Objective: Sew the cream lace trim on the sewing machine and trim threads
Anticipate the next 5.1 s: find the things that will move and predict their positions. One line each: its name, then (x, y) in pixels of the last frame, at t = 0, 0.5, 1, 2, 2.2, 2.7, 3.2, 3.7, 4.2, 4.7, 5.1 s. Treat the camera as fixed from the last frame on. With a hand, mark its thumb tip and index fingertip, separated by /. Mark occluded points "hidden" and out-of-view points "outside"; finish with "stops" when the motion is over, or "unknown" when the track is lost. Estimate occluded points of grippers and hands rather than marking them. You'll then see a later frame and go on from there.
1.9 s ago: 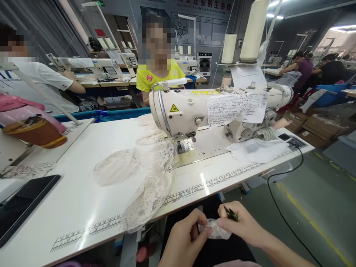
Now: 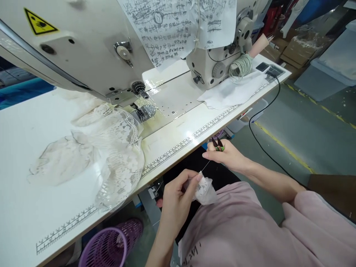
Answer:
green thread snips: (218, 145) (215, 152) (205, 154) (247, 122) (236, 137) (204, 163) (206, 157) (207, 157) (208, 168) (201, 179) (200, 181)
cream lace piece: (205, 191) (202, 186) (200, 179) (179, 195) (181, 195) (191, 196) (190, 190) (188, 190) (183, 189) (181, 191) (181, 192)
left hand: (202, 174)/(200, 185) (196, 176)/(198, 179) (195, 180)/(193, 183) (176, 188)/(175, 195) (180, 186)/(183, 190) (183, 184)/(190, 186) (183, 183)/(187, 194) (190, 188)/(187, 188) (181, 198)/(189, 204) (180, 198)/(188, 207) (182, 196)/(187, 207)
right hand: (200, 158)/(222, 156) (200, 160)/(209, 163) (195, 162)/(198, 171) (234, 124)/(234, 130) (225, 146)/(222, 144) (192, 171)/(193, 175) (192, 169)/(197, 168) (192, 171)/(196, 169) (194, 184)/(191, 182) (185, 195)/(183, 194) (185, 194)/(184, 196)

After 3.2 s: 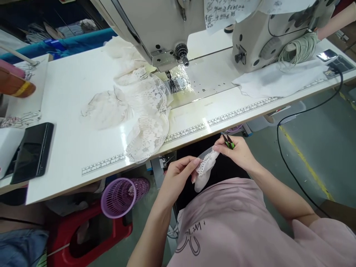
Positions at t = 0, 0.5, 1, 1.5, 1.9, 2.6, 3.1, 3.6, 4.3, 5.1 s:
green thread snips: (229, 142) (230, 142) (230, 151) (220, 160) (219, 162) (220, 160) (236, 140) (246, 131) (281, 157) (261, 169)
cream lace piece: (205, 168) (204, 166) (202, 163) (200, 164) (200, 164) (200, 163) (203, 164) (207, 166) (182, 167) (190, 170)
left hand: (201, 159)/(201, 170) (206, 165)/(202, 165) (195, 171)/(203, 179) (195, 171)/(202, 181) (197, 170)/(201, 181) (198, 171)/(205, 182) (195, 171)/(202, 180) (195, 173)/(201, 182) (185, 173)/(191, 177) (185, 170)/(188, 169)
right hand: (212, 148)/(215, 150) (213, 150)/(215, 151) (213, 163)/(210, 160) (201, 170)/(201, 168) (201, 169)/(201, 170) (202, 169)/(203, 170) (222, 147)/(222, 145) (231, 134)/(233, 133) (272, 158)/(274, 155) (255, 167)/(252, 162)

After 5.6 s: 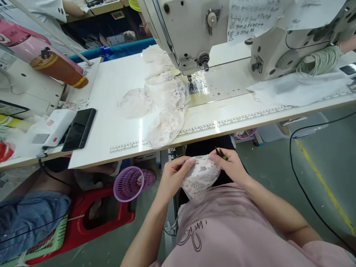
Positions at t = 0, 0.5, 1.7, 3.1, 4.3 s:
green thread snips: (221, 154) (220, 145) (237, 91) (243, 91) (243, 91)
cream lace piece: (200, 177) (200, 170) (112, 144) stops
cream lace piece: (166, 126) (166, 126) (160, 130) (161, 97) (170, 91)
left hand: (195, 160)/(197, 166) (186, 158)/(190, 171) (150, 126)/(162, 119) (164, 96)/(170, 93) (183, 95)/(184, 88)
right hand: (208, 156)/(208, 162) (207, 148)/(209, 154) (229, 89)/(226, 86) (194, 83)/(196, 88) (196, 80)/(197, 85)

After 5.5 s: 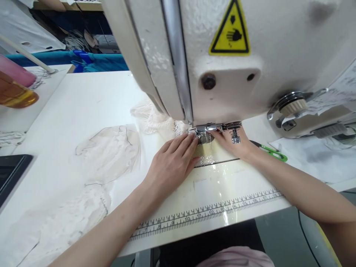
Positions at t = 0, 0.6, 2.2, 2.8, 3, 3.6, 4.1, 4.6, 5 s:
cream lace piece: (64, 221) (64, 221) (64, 221) (64, 221) (64, 221) (163, 200) (189, 166) (190, 156) (189, 154)
cream lace piece: (175, 133) (173, 132) (173, 130) (174, 130) (170, 127) stops
left hand: (200, 157)/(200, 138) (199, 156)/(200, 139) (200, 156)/(196, 135) (200, 156)/(197, 135) (172, 151)/(166, 133) (184, 244)/(186, 207) (194, 168)/(201, 151) (196, 156)/(200, 141) (195, 155)/(200, 140)
right hand: (213, 132)/(212, 136) (213, 129)/(209, 133) (213, 128)/(211, 131) (211, 127)/(215, 134) (212, 128)/(214, 131) (207, 153)/(195, 154) (212, 147)/(204, 155) (214, 141)/(204, 145) (214, 140)/(204, 145)

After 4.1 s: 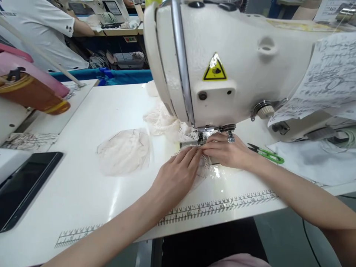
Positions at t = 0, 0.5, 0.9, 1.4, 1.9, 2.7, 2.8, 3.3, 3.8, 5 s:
cream lace piece: (192, 167) (193, 157) (192, 155) (190, 155) (189, 155) (190, 152) (191, 152) (190, 153) (190, 152) (188, 148)
left hand: (196, 166)/(202, 151) (198, 156)/(202, 143) (197, 155)/(202, 142) (197, 153)/(202, 141) (199, 165)/(198, 151) (184, 151)/(194, 155) (186, 151)/(194, 156) (192, 156)/(202, 145) (188, 157)/(202, 144) (199, 154)/(203, 142)
right hand: (212, 147)/(205, 155) (214, 142)/(205, 146) (214, 141)/(205, 147) (210, 141)/(207, 148) (212, 143)/(205, 147) (207, 151)/(202, 154) (207, 151)/(200, 150) (205, 153)/(201, 158) (204, 150)/(202, 157) (209, 144)/(206, 150)

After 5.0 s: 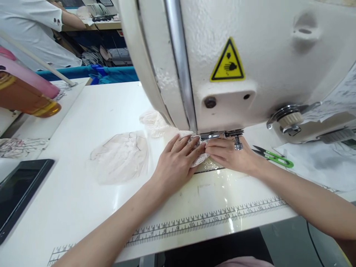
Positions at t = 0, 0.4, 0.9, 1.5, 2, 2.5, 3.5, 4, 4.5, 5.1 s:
left hand: (201, 159)/(206, 145) (190, 162)/(203, 151) (192, 160)/(202, 148) (198, 159)/(200, 145) (200, 160)/(202, 147) (200, 159)/(204, 148) (196, 155)/(200, 153) (185, 165)/(199, 158) (192, 163)/(200, 160) (197, 168)/(203, 150)
right hand: (212, 149)/(209, 154) (209, 154)/(201, 159) (207, 154)/(198, 159) (210, 152)/(204, 160) (213, 149)/(207, 154) (214, 146)/(209, 147) (211, 150)/(201, 153) (209, 152)/(199, 147) (209, 159)/(206, 161) (208, 169)/(205, 172)

